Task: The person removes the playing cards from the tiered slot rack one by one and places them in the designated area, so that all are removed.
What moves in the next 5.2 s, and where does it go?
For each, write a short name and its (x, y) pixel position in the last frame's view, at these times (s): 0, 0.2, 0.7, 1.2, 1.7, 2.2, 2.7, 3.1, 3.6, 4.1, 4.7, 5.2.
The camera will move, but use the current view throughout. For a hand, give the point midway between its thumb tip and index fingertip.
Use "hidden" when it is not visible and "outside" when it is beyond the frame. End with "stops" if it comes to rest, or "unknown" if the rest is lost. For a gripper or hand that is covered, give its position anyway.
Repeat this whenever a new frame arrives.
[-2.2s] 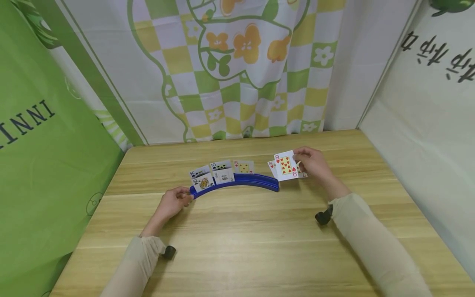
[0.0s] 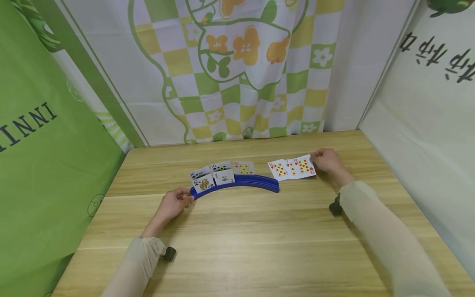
right hand: (314, 157) (315, 158) (313, 159) (309, 159) (303, 159) (296, 160) (290, 161) (285, 161) (276, 162) (271, 163) (267, 165) (264, 165)

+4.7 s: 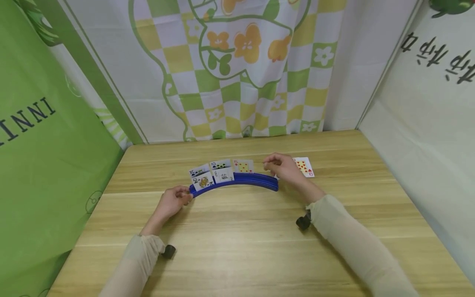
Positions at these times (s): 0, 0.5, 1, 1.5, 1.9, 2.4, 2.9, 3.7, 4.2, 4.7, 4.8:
five of diamonds playing card: (243, 167) (243, 167) (243, 167) (243, 167) (243, 167) (243, 166) (245, 165) (252, 163) (258, 163) (267, 161) (268, 161)
right hand: (267, 163) (263, 164) (261, 163) (258, 163) (255, 163) (254, 163) (256, 160) (262, 154) (268, 152) (276, 151) (277, 150)

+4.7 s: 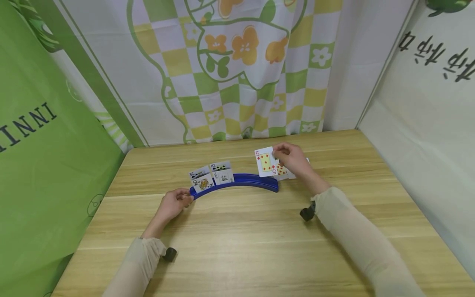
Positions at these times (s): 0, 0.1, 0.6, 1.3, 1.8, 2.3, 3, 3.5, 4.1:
five of diamonds playing card: (266, 162) (268, 162) (274, 159) (282, 158) (289, 157) (295, 157) (303, 158) (308, 160) (310, 163)
right hand: (275, 152) (277, 151) (284, 149) (292, 148) (299, 148) (305, 147) (313, 148) (318, 149) (317, 152)

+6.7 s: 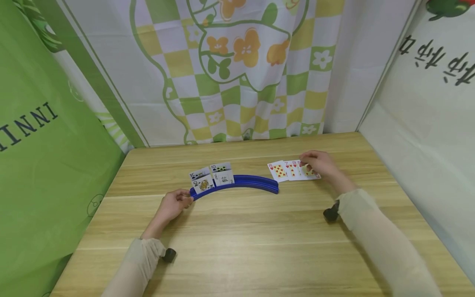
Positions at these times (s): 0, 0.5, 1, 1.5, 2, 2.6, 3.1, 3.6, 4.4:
right hand: (304, 158) (295, 159) (290, 160) (283, 160) (278, 162) (272, 165) (266, 168) (259, 170) (251, 171)

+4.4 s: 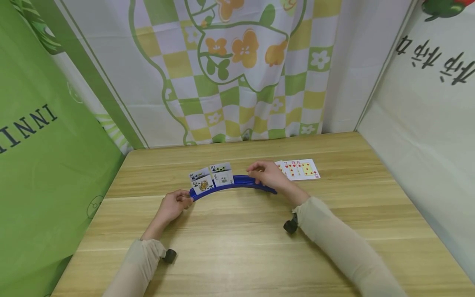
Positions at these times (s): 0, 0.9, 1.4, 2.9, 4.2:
joker playing card: (223, 178) (223, 178) (223, 178) (226, 179) (241, 182)
right hand: (251, 172) (242, 174) (239, 174) (236, 173) (249, 171)

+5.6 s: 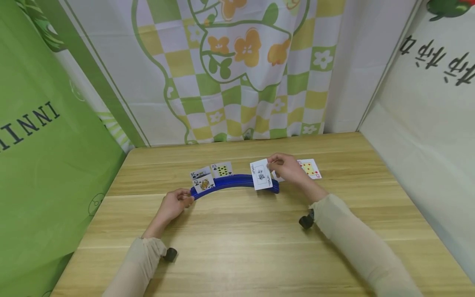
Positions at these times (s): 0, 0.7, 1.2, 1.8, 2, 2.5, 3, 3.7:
joker playing card: (261, 175) (270, 173) (279, 173) (287, 174) (290, 175) (292, 181) (289, 187) (288, 191)
right hand: (271, 163) (280, 163) (289, 162) (298, 163) (300, 164) (301, 170) (297, 177) (300, 177)

